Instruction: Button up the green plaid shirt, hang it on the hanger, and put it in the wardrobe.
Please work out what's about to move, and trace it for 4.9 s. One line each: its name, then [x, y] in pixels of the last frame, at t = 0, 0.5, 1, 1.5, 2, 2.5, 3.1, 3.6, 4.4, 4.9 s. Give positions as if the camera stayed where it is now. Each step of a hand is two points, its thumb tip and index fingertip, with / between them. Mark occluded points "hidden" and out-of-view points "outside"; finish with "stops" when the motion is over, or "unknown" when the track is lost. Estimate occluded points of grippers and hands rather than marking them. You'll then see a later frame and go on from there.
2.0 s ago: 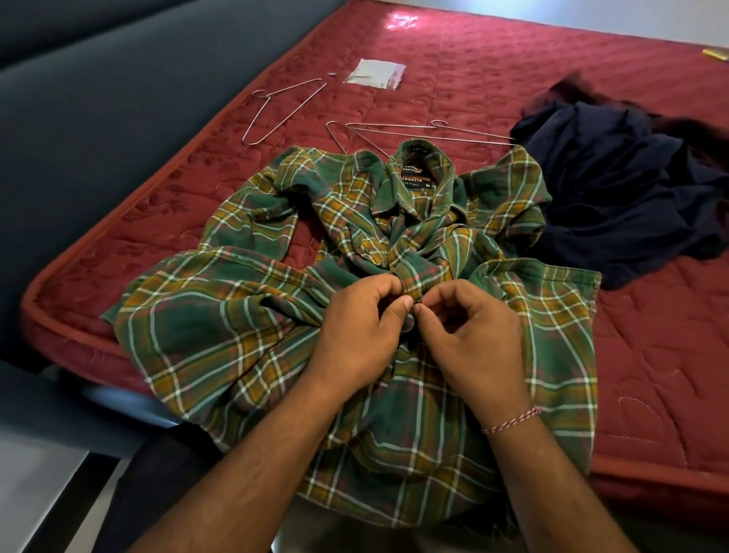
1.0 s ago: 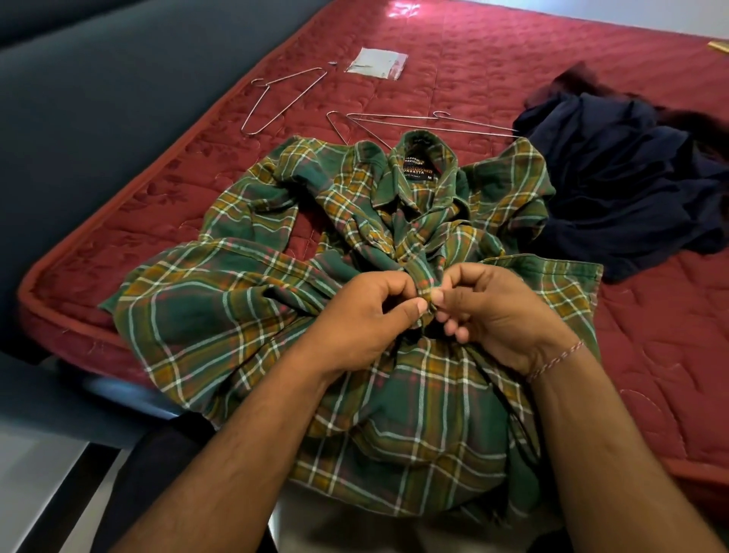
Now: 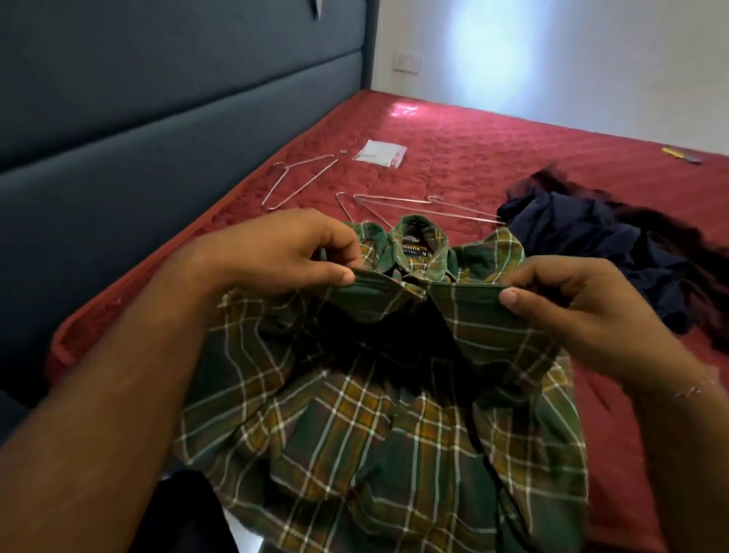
green plaid shirt: [393, 365] [415, 328] [400, 367] [398, 364] [406, 356] [408, 358] [404, 358] [405, 363] stops
left hand: [354, 281]/[358, 281] [396, 121]/[409, 121] [365, 374]/[368, 353] [360, 300]/[376, 283] [389, 373]/[388, 361] [415, 387]/[411, 386] [406, 398]/[397, 409] [395, 400]/[397, 416] [390, 404]/[394, 419] [392, 422]/[392, 431]
right hand: [504, 292]/[501, 301] [521, 142]/[537, 144] [458, 392]/[459, 390] [461, 395]/[462, 383] [447, 390]/[462, 366] [431, 398]/[450, 365] [432, 403]/[446, 362] [399, 416]/[431, 347] [405, 413]/[408, 412] [391, 423]/[420, 415]

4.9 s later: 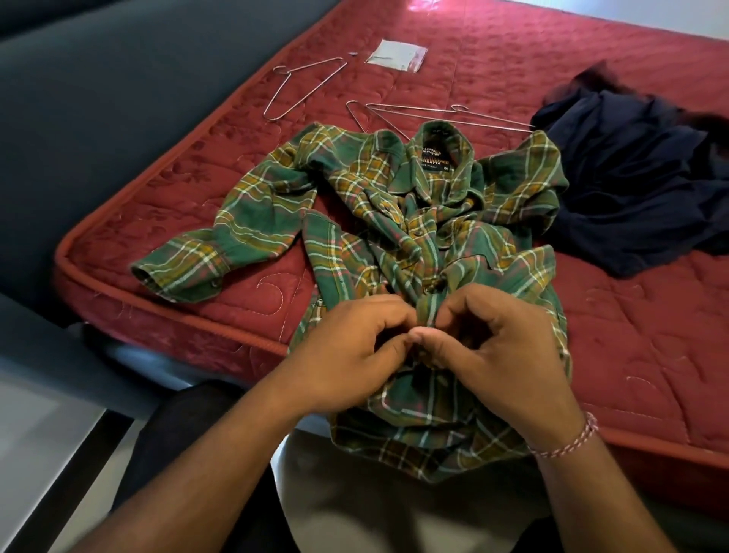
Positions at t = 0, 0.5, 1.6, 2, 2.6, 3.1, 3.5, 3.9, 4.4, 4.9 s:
green plaid shirt: [424, 279] [425, 270] [431, 235] [426, 245] [423, 246] [421, 249] [420, 249] [422, 250] [427, 254] [429, 262]
left hand: [409, 335]/[409, 343] [369, 258]/[369, 260] [430, 252]/[441, 231] [429, 284]/[429, 273] [435, 283]/[433, 288] [424, 289]/[426, 296] [428, 281]/[430, 295] [428, 285]/[426, 301] [408, 316]/[402, 306] [357, 291]/[367, 263]
right hand: [410, 333]/[441, 326] [501, 281]/[503, 278] [457, 276]/[459, 282] [451, 289]/[459, 286] [449, 290]/[457, 279] [443, 293]/[444, 283] [427, 300]/[437, 286] [444, 298]/[445, 291] [455, 317]/[462, 315] [508, 352]/[512, 349]

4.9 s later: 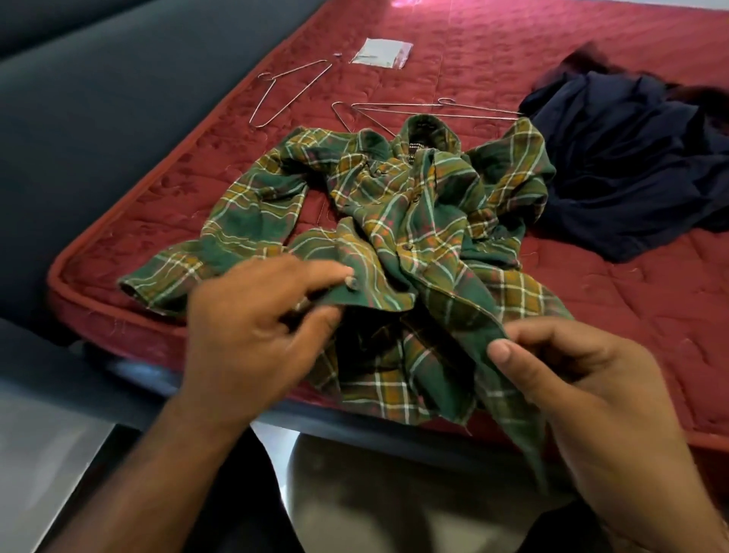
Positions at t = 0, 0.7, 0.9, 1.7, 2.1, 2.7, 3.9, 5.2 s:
green plaid shirt: [404, 260] [404, 258] [403, 259] [402, 258] [402, 258] [402, 260] [395, 280] [398, 253]
left hand: [333, 294]/[343, 265] [412, 355]/[417, 324] [414, 354]/[415, 330] [414, 368]/[431, 316] [419, 354]/[410, 336] [444, 358]/[418, 354] [440, 460]/[440, 437] [343, 143]/[357, 117]
right hand: [488, 346]/[494, 343] [455, 382]/[455, 352] [453, 384]/[450, 349] [442, 370]/[436, 350] [450, 353]/[440, 341] [472, 350]/[456, 333] [410, 221]/[419, 179] [453, 196]/[455, 157]

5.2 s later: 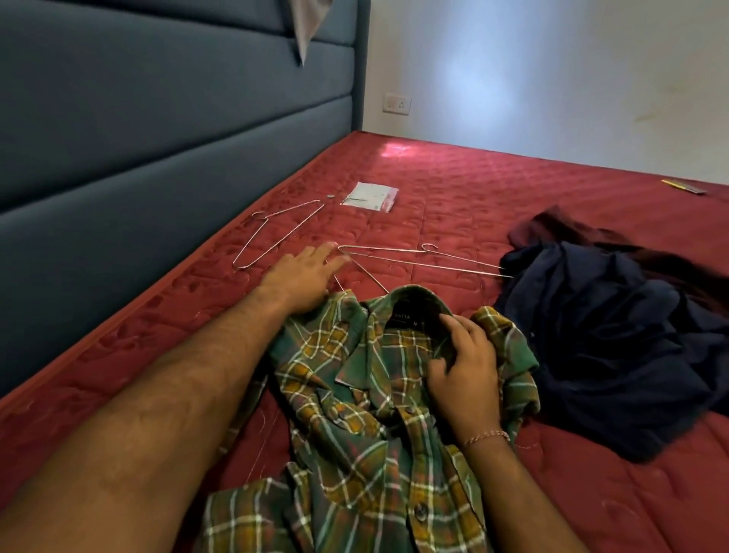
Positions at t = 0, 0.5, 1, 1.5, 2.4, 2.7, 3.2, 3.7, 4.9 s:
green plaid shirt: [382, 428] [380, 425] [369, 429] [373, 440] [407, 457] [408, 459] [394, 467] [393, 469] [390, 451]
silver wire hanger: [362, 277] [279, 246] [201, 273] [301, 300] [469, 307] [472, 314] [443, 316] [431, 342] [415, 339]
left hand: [327, 290]/[343, 265] [281, 265]/[268, 240] [188, 297]/[183, 295] [248, 315]/[243, 317] [358, 326]/[353, 314] [412, 348]/[384, 349] [334, 313]/[334, 332] [336, 314]/[326, 332] [386, 341]/[385, 336]
right hand: [443, 363]/[443, 320] [455, 361]/[464, 316] [447, 371]/[454, 324] [465, 344]/[463, 292] [510, 273]/[493, 277] [518, 278]/[497, 275] [488, 279]/[491, 262] [469, 310]/[469, 293] [451, 358]/[452, 362]

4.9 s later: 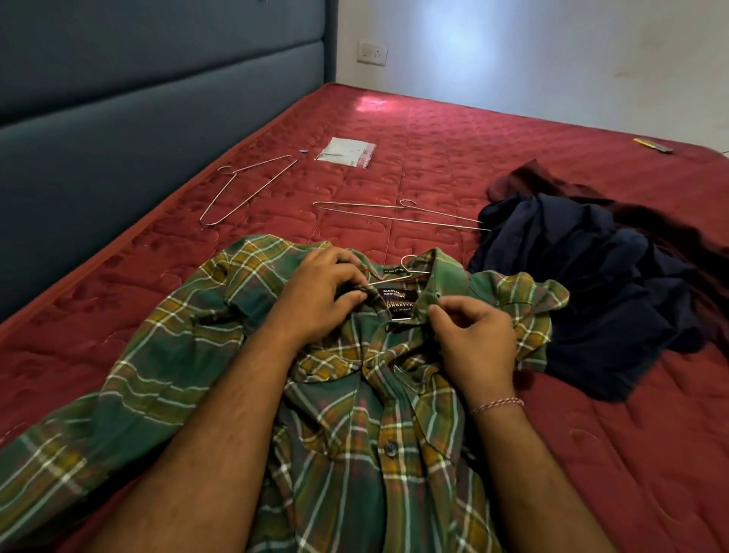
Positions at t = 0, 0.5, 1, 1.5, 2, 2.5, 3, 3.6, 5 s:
left hand: [364, 295]/[364, 290] [391, 308]/[397, 303] [390, 297]/[391, 302] [388, 296]/[390, 307] [381, 301]/[388, 311] [394, 313]/[399, 313] [412, 318]/[404, 300] [406, 331]/[404, 313] [354, 262]/[344, 292]
right hand: [429, 308]/[431, 311] [428, 299]/[433, 291] [406, 308]/[410, 300] [401, 308]/[402, 302] [393, 311]/[395, 301] [410, 315]/[408, 309] [423, 317]/[415, 309] [412, 331]/[416, 332] [420, 245]/[425, 247]

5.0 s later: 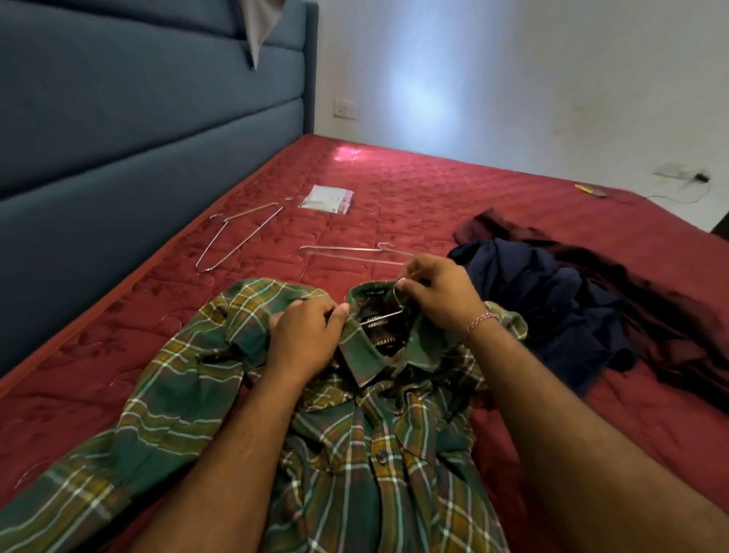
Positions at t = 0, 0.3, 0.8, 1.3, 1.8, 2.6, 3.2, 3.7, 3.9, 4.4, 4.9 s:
green plaid shirt: [370, 428] [377, 425] [434, 116] hidden hidden hidden hidden hidden hidden hidden hidden
silver wire hanger: [385, 322] [415, 305] outside hidden hidden hidden hidden hidden hidden hidden hidden
left hand: [346, 300]/[336, 327] [367, 274]/[368, 276] outside unknown
right hand: [401, 284]/[405, 287] [429, 258]/[439, 262] outside unknown

